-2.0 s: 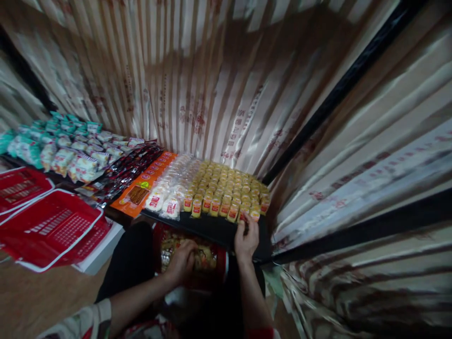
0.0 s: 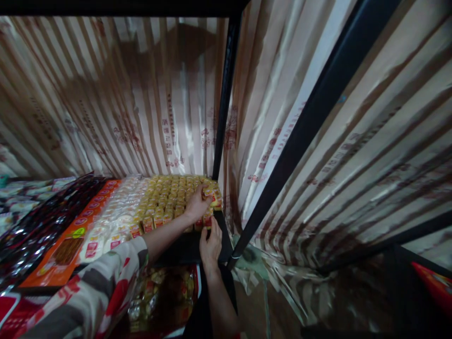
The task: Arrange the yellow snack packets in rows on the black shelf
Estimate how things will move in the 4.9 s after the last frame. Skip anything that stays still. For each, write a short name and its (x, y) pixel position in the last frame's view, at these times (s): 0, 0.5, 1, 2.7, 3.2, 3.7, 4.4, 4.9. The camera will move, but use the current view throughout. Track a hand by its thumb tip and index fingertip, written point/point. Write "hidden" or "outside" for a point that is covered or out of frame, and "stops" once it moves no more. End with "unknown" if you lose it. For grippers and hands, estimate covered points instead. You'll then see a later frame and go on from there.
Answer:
yellow snack packet with red label: (208, 193) (220, 201) (219, 201) (217, 205) stops
yellow snack packet with red label: hidden hidden hidden hidden hidden hidden (149, 294) (154, 286)
left hand: (210, 198)/(208, 187) (220, 204)/(222, 197) (218, 204)/(220, 201) unknown

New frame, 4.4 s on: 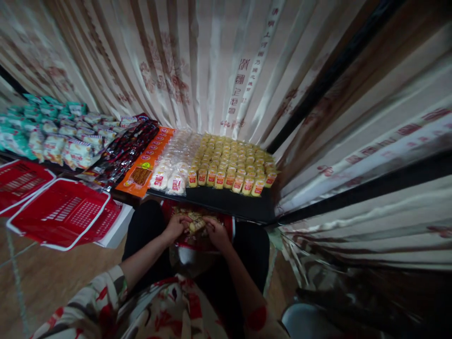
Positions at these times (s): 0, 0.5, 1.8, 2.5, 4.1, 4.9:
yellow snack packet with red label: (196, 225) (206, 222) (277, 184) (275, 184) (271, 185) (271, 185)
left hand: (190, 224)/(193, 222) (197, 224)/(197, 219) (276, 185)/(279, 177) (276, 182)/(279, 178) (201, 239)/(203, 237) (200, 234)/(201, 232)
right hand: (209, 227)/(202, 218) (216, 225)/(212, 214) (266, 204)/(276, 193) (265, 197)/(271, 190) unknown

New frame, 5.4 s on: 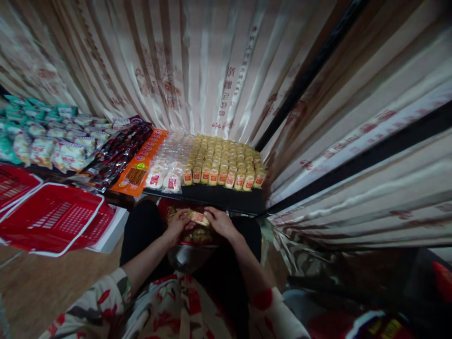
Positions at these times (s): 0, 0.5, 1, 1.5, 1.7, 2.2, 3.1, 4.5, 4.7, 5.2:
yellow snack packet with red label: (199, 218) (217, 208) (251, 184) (265, 184) (265, 183) (267, 181) (261, 183) stops
left hand: (194, 216)/(189, 211) (216, 207)/(214, 197) (250, 188)/(253, 178) (264, 183)/(268, 178) (264, 183)/(268, 179) (266, 186)/(272, 185) (231, 211)/(240, 210) (192, 235)/(192, 233) (188, 230)/(192, 229) (187, 230)/(188, 224)
right hand: (206, 213)/(203, 210) (225, 211)/(219, 208) (253, 202)/(257, 191) (256, 197)/(264, 188) (256, 198)/(264, 188) (254, 197)/(262, 187) (253, 198)/(256, 187) (189, 235)/(184, 236) (193, 233)/(188, 237) (204, 224)/(202, 219)

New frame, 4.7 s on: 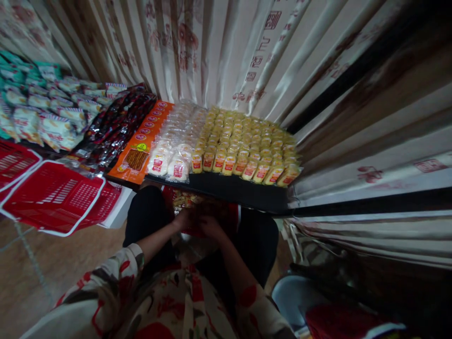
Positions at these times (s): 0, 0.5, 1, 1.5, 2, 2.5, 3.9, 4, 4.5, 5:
yellow snack packet with red label: hidden (199, 216) (214, 219) (220, 221) (224, 215) (257, 199) (299, 181) (298, 181) (296, 181) (294, 178)
left hand: (195, 220)/(198, 219) (194, 225)/(195, 218) (209, 228)/(208, 219) (207, 220)/(212, 221) (222, 220)/(221, 215) (256, 199)/(257, 195) (299, 192)/(307, 187) (298, 197)/(305, 193) (292, 195)/(296, 192) (289, 195)/(294, 191)
right hand: (200, 223)/(195, 227) (213, 220)/(210, 213) (229, 227)/(224, 211) (234, 224)/(228, 213) (236, 221)/(230, 217) (260, 215)/(266, 201) (276, 197)/(289, 186) (278, 197)/(287, 185) (286, 197)/(298, 188) (287, 197)/(294, 186)

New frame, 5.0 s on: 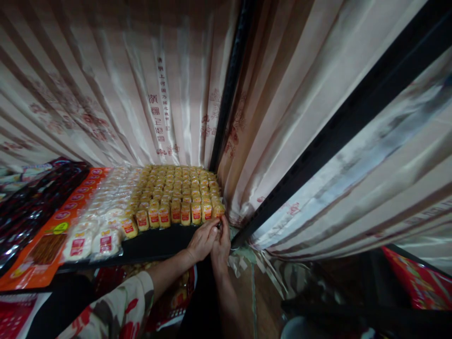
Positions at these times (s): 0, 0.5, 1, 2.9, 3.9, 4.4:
right hand: (218, 230)/(222, 217) (225, 217)/(229, 208) (225, 211)/(225, 204) (220, 185)/(216, 183) (219, 183)/(212, 183) (218, 182)/(212, 182)

